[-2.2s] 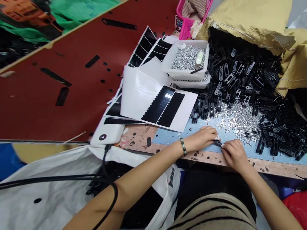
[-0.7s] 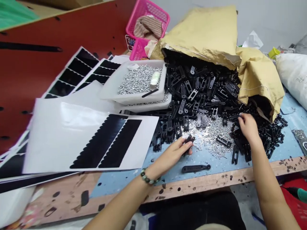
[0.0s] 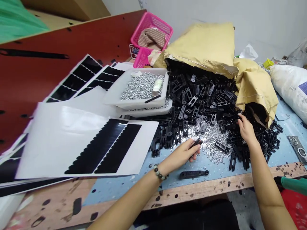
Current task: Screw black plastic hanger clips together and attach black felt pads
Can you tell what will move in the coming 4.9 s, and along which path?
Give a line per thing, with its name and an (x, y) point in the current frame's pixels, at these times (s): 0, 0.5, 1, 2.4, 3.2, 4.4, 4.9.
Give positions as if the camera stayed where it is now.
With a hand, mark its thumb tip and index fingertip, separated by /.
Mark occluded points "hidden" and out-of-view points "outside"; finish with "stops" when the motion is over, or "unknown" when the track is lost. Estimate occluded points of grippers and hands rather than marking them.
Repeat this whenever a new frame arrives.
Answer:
black plastic hanger clip: (195, 144) (189, 151) (186, 158) (191, 167) stops
black plastic hanger clip: hidden hidden hidden (199, 137) (195, 149) (191, 163) (191, 163)
left hand: (203, 144)/(200, 148) (200, 150)/(197, 150) (195, 154)/(194, 158) (206, 136)/(204, 141) (202, 151)/(197, 154) (194, 136)/(199, 136) (200, 137)/(199, 139)
right hand: (239, 120)/(237, 115) (201, 148)/(203, 147) (202, 160)/(203, 161) (233, 122)/(235, 119) (204, 149)/(204, 148) (200, 141)/(199, 135) (228, 123)/(228, 122)

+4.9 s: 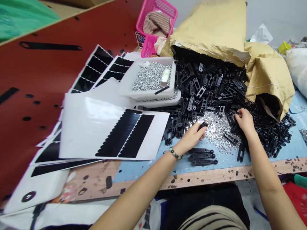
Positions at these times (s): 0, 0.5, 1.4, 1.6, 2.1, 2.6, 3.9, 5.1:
black plastic hanger clip: (202, 127) (209, 132) (208, 138) (196, 131) (205, 147) (199, 154) stops
black plastic hanger clip: (230, 138) (230, 138) (230, 138) (230, 138) (230, 138) (230, 141) (205, 135) (202, 134)
left hand: (207, 127)/(207, 129) (214, 136)/(213, 131) (208, 139)/(203, 143) (199, 132)/(197, 132) (205, 145)/(207, 145) (208, 141)/(210, 136) (206, 138)/(204, 139) (203, 136)/(203, 137)
right hand: (235, 114)/(236, 113) (221, 135)/(217, 134) (214, 139)/(212, 134) (208, 144)/(207, 141) (214, 148)/(208, 147) (227, 144)/(228, 138) (211, 138)/(208, 133) (208, 144)/(211, 144)

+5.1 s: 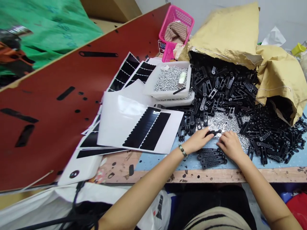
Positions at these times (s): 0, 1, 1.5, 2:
black plastic hanger clip: (213, 133) (215, 145) (215, 145) (214, 143)
left hand: (213, 135)/(213, 135) (213, 142)/(215, 144) (214, 142)/(217, 143) (214, 141)/(217, 142)
right hand: (218, 143)/(220, 143) (221, 149)/(218, 147) stops

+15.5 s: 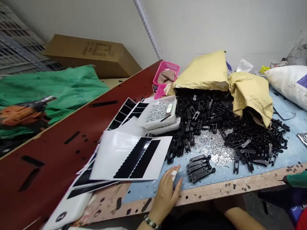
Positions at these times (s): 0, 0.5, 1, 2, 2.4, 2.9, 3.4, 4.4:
left hand: (179, 181)/(180, 167) (214, 144)/(217, 141) (221, 138)/(226, 137) (218, 139)/(222, 141) (217, 136)/(220, 137) (200, 153)/(203, 153) (204, 157)/(204, 160) (211, 162)/(212, 154)

